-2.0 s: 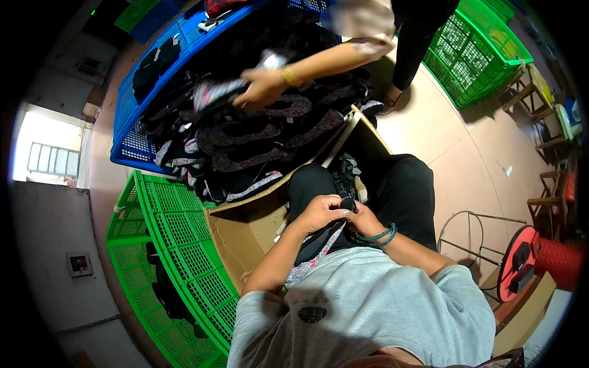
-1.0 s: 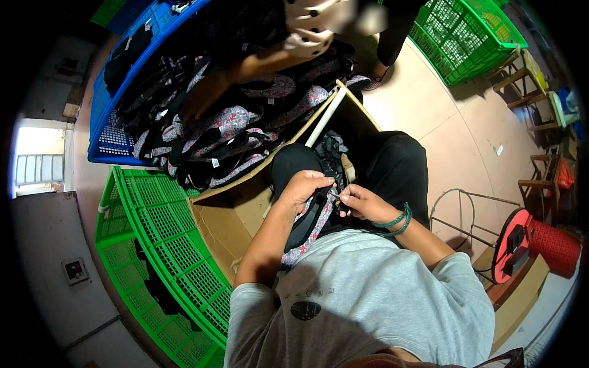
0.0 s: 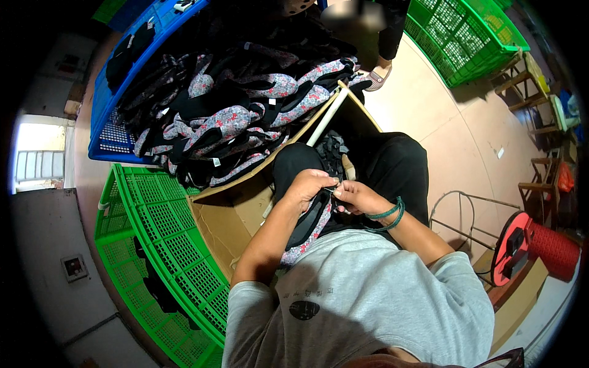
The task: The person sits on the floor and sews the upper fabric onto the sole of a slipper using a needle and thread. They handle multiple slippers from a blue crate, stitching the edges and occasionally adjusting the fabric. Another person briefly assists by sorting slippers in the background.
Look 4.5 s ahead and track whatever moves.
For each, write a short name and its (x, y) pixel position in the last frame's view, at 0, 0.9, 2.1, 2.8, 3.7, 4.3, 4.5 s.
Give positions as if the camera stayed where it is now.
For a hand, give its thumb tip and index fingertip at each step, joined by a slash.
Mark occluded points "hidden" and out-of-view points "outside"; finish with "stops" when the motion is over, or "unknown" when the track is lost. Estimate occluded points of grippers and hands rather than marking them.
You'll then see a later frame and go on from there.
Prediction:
left hand: (336, 180)/(335, 183) (337, 179)/(336, 183) (303, 187)/(310, 188) (312, 190)/(314, 192) (323, 185)/(322, 185) (326, 182)/(326, 184) (325, 177)/(325, 179)

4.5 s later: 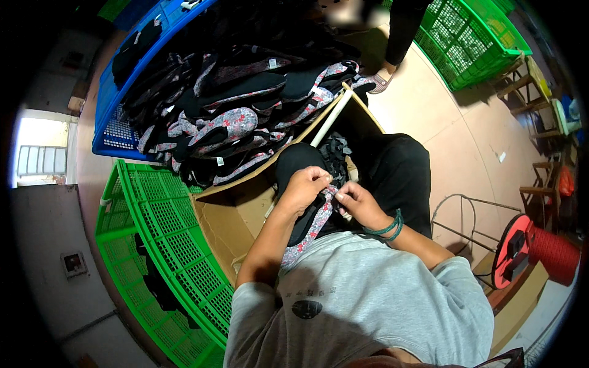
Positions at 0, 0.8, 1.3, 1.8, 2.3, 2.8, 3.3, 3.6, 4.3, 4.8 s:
small dark thread snips: hidden (327, 200) (329, 204) (331, 203) (330, 203) (329, 205) (329, 204) (330, 204) (337, 198) (344, 198)
left hand: (328, 176)/(328, 179) (315, 209)/(314, 202) (314, 212)/(313, 207) (317, 208)/(318, 200) (316, 211)/(314, 209) (320, 213)/(319, 210) (321, 213)/(320, 210) (320, 212)/(318, 211) (300, 204)/(298, 203) (261, 201)/(257, 201)

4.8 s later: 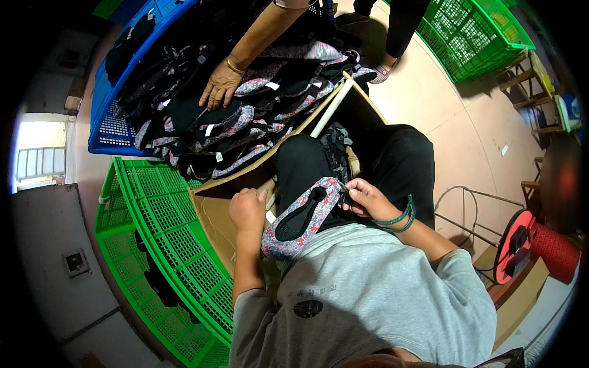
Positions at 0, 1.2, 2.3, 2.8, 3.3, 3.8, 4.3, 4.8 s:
floral slipper with black sole: (302, 219) (309, 212) (310, 207) (310, 207) (311, 205) (318, 207) (320, 205) (334, 186)
small dark thread snips: (346, 191) (339, 194) (350, 180) (339, 188) (337, 187) (340, 183) (335, 159) (346, 137)
left hand: (261, 195)/(256, 195) (320, 186)/(319, 180) (322, 186)/(318, 180) (318, 183)/(313, 179) (319, 181)/(313, 178) (315, 182)/(311, 178) (323, 165)/(318, 156) (325, 156)/(327, 128)
right hand: (350, 190)/(346, 191) (338, 202)/(338, 191) (350, 177)/(347, 174) (338, 196)/(340, 183) (336, 196)/(336, 185) (334, 188)/(335, 178) (327, 173)/(337, 146) (349, 154)/(345, 128)

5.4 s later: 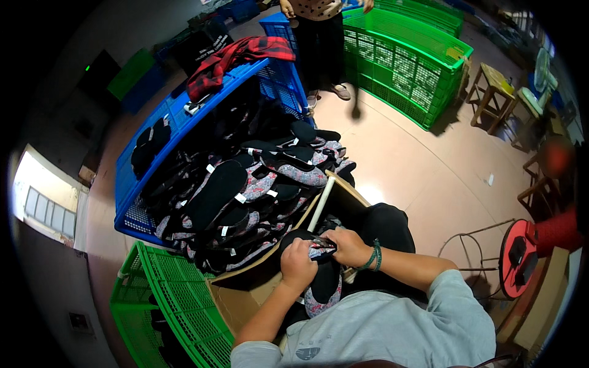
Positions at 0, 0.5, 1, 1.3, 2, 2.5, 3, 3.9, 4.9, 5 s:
floral slipper with black sole: (323, 278) (324, 288) (328, 292) (327, 288) (330, 286) (321, 278) (281, 272) (302, 257) (299, 268) (299, 268)
small dark thread snips: (325, 242) (327, 260) (330, 261) (329, 252) (330, 249) (332, 245) (332, 264) (345, 250) (336, 267) (335, 267)
left hand: (309, 257)/(311, 245) (316, 277)/(315, 274) (320, 279)/(323, 279) (311, 270)/(322, 271) (326, 281)/(338, 271) (299, 265)/(322, 256) (232, 274)/(251, 251) (298, 268)/(297, 261) (316, 269)/(314, 264) (316, 267)/(315, 264)
right hand: (331, 249)/(323, 240) (334, 270)/(318, 266) (337, 277)/(310, 263) (331, 273)/(308, 254) (324, 264)/(313, 253) (325, 254)/(318, 252) (328, 272)/(324, 274) (331, 261)/(336, 252) (330, 276)/(329, 267) (330, 277)/(329, 267)

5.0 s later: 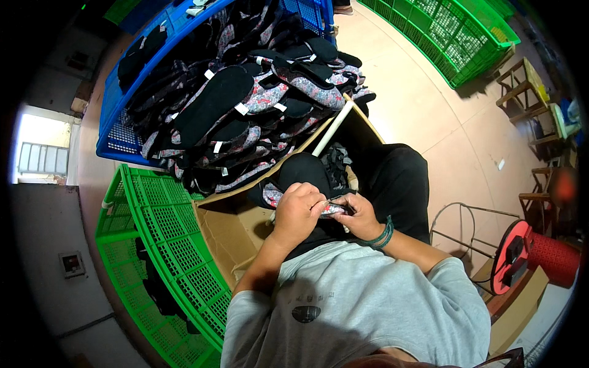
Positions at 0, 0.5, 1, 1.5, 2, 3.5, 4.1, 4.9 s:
small dark thread snips: (341, 206) (345, 196) (337, 197) (340, 191) (351, 181) (347, 201) stops
left hand: (323, 204)/(322, 200) (321, 194)/(318, 194) (319, 192)/(316, 193) (328, 209)/(326, 201) (330, 210)/(328, 204) (323, 196)/(323, 194) (331, 212)/(329, 206) (325, 197)/(324, 195)
right hand: (334, 216)/(335, 205) (340, 210)/(335, 199) (328, 207)/(330, 198) (331, 203)/(333, 202) (341, 190)/(338, 193) (345, 210)/(339, 200) (350, 208)/(342, 201) (336, 216)/(335, 204)

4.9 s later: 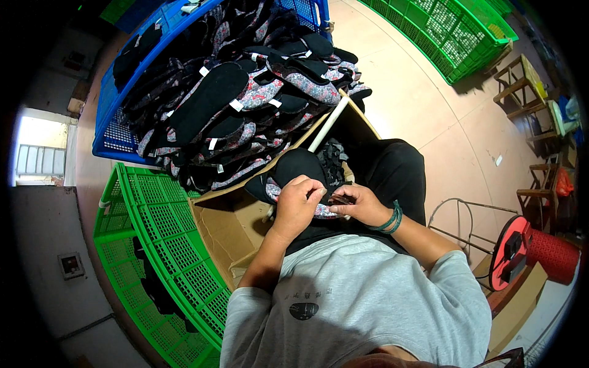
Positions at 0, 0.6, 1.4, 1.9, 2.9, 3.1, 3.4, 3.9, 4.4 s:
floral slipper with black sole: (295, 199) (296, 199) (295, 199) (295, 199) (356, 178) (333, 198) (314, 202) (315, 194) (311, 192)
small dark thread snips: (341, 199) (344, 186) (342, 197) (345, 197) (374, 167) (345, 192) (324, 197) (323, 175) (324, 168)
left hand: (321, 192)/(320, 190) (329, 201)/(326, 197) (325, 189)/(322, 188) (316, 178)/(316, 171) (337, 171)/(348, 172) (319, 183)/(326, 185) (311, 186)/(308, 190) (310, 185)/(301, 184) (310, 202)/(299, 196)
right hand: (332, 212)/(331, 200) (334, 194)/(336, 194) (338, 207)/(334, 199) (337, 214)/(334, 194) (365, 178)/(373, 168) (341, 205)/(348, 194) (317, 209)/(324, 199) (310, 185)/(310, 180) (309, 176)/(308, 174)

